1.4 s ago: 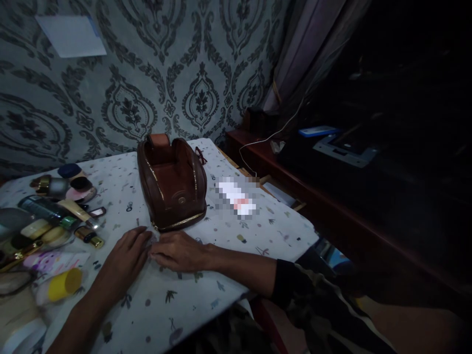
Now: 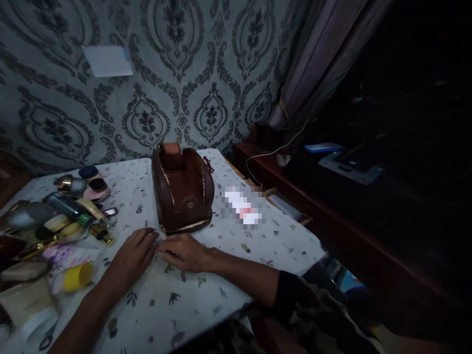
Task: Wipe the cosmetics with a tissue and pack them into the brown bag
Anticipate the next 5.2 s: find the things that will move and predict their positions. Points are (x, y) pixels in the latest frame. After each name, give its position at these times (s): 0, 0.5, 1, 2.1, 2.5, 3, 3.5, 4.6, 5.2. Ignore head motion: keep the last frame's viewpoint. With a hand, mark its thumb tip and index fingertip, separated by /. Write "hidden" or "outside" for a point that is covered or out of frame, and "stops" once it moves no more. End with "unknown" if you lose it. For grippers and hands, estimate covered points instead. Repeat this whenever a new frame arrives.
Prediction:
white tissue: hidden hidden hidden hidden hidden hidden (46, 223) outside (5, 223)
small bottle with yellow cap: (73, 278) (73, 278) hidden (79, 261) (112, 227) stops
left hand: (155, 245)/(160, 238) (155, 245)/(160, 239) (105, 243)/(111, 237) (51, 283)/(41, 264) (34, 251)/(52, 236) (47, 241)/(60, 243) (29, 227)/(36, 229) outside (2, 211)/(2, 214)
right hand: (158, 255)/(157, 255) (158, 254)/(156, 257) (136, 261)/(135, 268) (85, 263)/(66, 257) (117, 233)/(109, 219) (117, 234)/(108, 220) (118, 233)/(106, 221) (117, 233)/(109, 220) (116, 233)/(111, 219)

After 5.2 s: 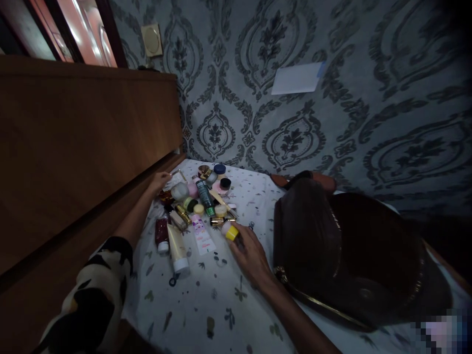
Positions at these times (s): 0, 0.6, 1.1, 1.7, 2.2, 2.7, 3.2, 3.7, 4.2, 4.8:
white tissue: (172, 182) hidden hidden (179, 181) (223, 252) (239, 269) (232, 278) (259, 312) (247, 279) (243, 290)
red cream jar with bronze lid: (204, 171) (204, 171) (205, 172) (203, 157) (246, 238) (254, 282) (250, 297) (258, 308) (253, 299) (258, 304)
left hand: (174, 175)/(173, 176) (190, 170)/(191, 164) (210, 173)/(209, 170) (205, 166)/(204, 154) (245, 250)/(256, 228) (251, 257)/(247, 256) (241, 281)/(245, 271) (264, 312)/(265, 305) (256, 273)/(254, 273) (256, 315)/(245, 266)
right hand: (231, 239)/(230, 223) (233, 239)/(230, 223) (229, 244)/(225, 226) (232, 238)/(231, 224) (261, 231)/(246, 229) (237, 290)/(251, 262) (234, 308)/(243, 274) (240, 311)/(244, 279) (236, 315)/(243, 278) (242, 315)/(243, 279)

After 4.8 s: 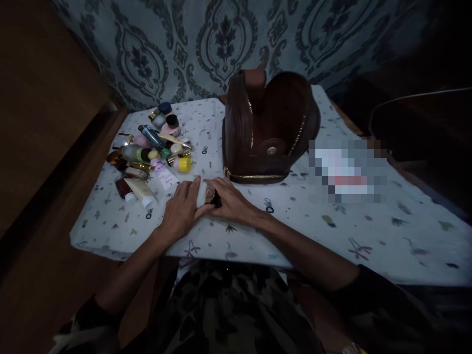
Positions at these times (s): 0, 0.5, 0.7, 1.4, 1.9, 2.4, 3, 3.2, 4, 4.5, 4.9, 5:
white tissue: (201, 194) (211, 201) (207, 194) (194, 196) (194, 201) (218, 203) (207, 184) (210, 194) (199, 189) (192, 194) stops
red cream jar with bronze lid: (212, 196) (217, 200) (215, 197) (208, 196) (207, 193) (206, 195) (205, 198) (213, 198) (208, 194) (204, 196) (203, 200) (202, 200)
left hand: (212, 203)/(200, 178) (215, 205)/(215, 183) (212, 201)/(211, 177) (198, 205)/(197, 181) (190, 206)/(191, 198) (211, 206)/(217, 193) (201, 188)/(205, 182) (209, 204)/(216, 194) (215, 199)/(200, 184) (208, 200)/(189, 195) (203, 211)/(194, 197) (202, 210)/(193, 197)
right hand: (204, 208)/(200, 187) (205, 204)/(205, 192) (204, 207)/(203, 191) (200, 213)/(200, 188) (206, 210)/(199, 183) (211, 205)/(202, 190) (202, 211)/(204, 190) (202, 210)/(204, 190) (202, 207)/(206, 192) (201, 210)/(206, 194) (202, 217)/(196, 189) (202, 217)/(195, 191)

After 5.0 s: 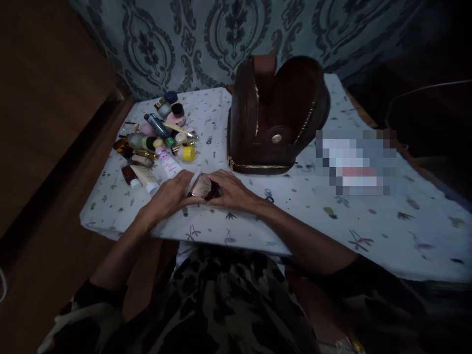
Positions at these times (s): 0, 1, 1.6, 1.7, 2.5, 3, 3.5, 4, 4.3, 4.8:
red cream jar with bronze lid: (204, 188) (202, 186) (203, 182) (204, 182) (202, 177) (200, 180) (201, 176) stops
left hand: (204, 196)/(196, 184) (200, 194)/(196, 180) (202, 192)/(195, 178) (202, 190)/(197, 179) (199, 186)/(190, 183) (203, 188)/(190, 180) (200, 186)/(188, 180) (200, 189)/(191, 169) (194, 198)/(192, 172) (184, 194)/(192, 189)
right hand: (204, 204)/(198, 179) (200, 201)/(203, 182) (203, 197)/(202, 171) (203, 197)/(201, 168) (208, 191)/(204, 169) (213, 188)/(203, 174) (212, 187)/(203, 167) (212, 184)/(206, 169) (207, 184)/(203, 163) (194, 186)/(193, 157)

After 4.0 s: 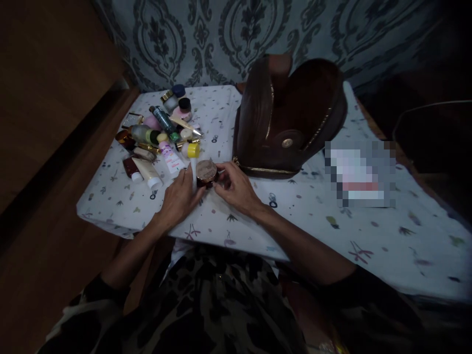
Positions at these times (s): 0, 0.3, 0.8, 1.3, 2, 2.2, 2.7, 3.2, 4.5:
white tissue: (193, 175) (196, 179) (192, 180) (194, 169) (220, 170) (218, 179) (204, 174) (206, 175) (206, 179)
red cream jar with bronze lid: (206, 173) (209, 174) (206, 172) (214, 169) (224, 176) (224, 170) stops
left hand: (203, 187)/(195, 166) (196, 196)/(196, 169) (186, 191)/(194, 187) (191, 172)/(199, 165) (209, 171)/(220, 171) (207, 176)/(218, 180) (209, 180)/(206, 168) (212, 178)/(213, 174) (210, 183)/(212, 177)
right hand: (215, 183)/(211, 168) (210, 184)/(208, 161) (197, 184)/(198, 154) (214, 155)/(212, 160) (221, 153)/(218, 163) (225, 150)/(217, 163) (228, 148)/(218, 159) (229, 149)/(224, 160) (229, 150)/(219, 158)

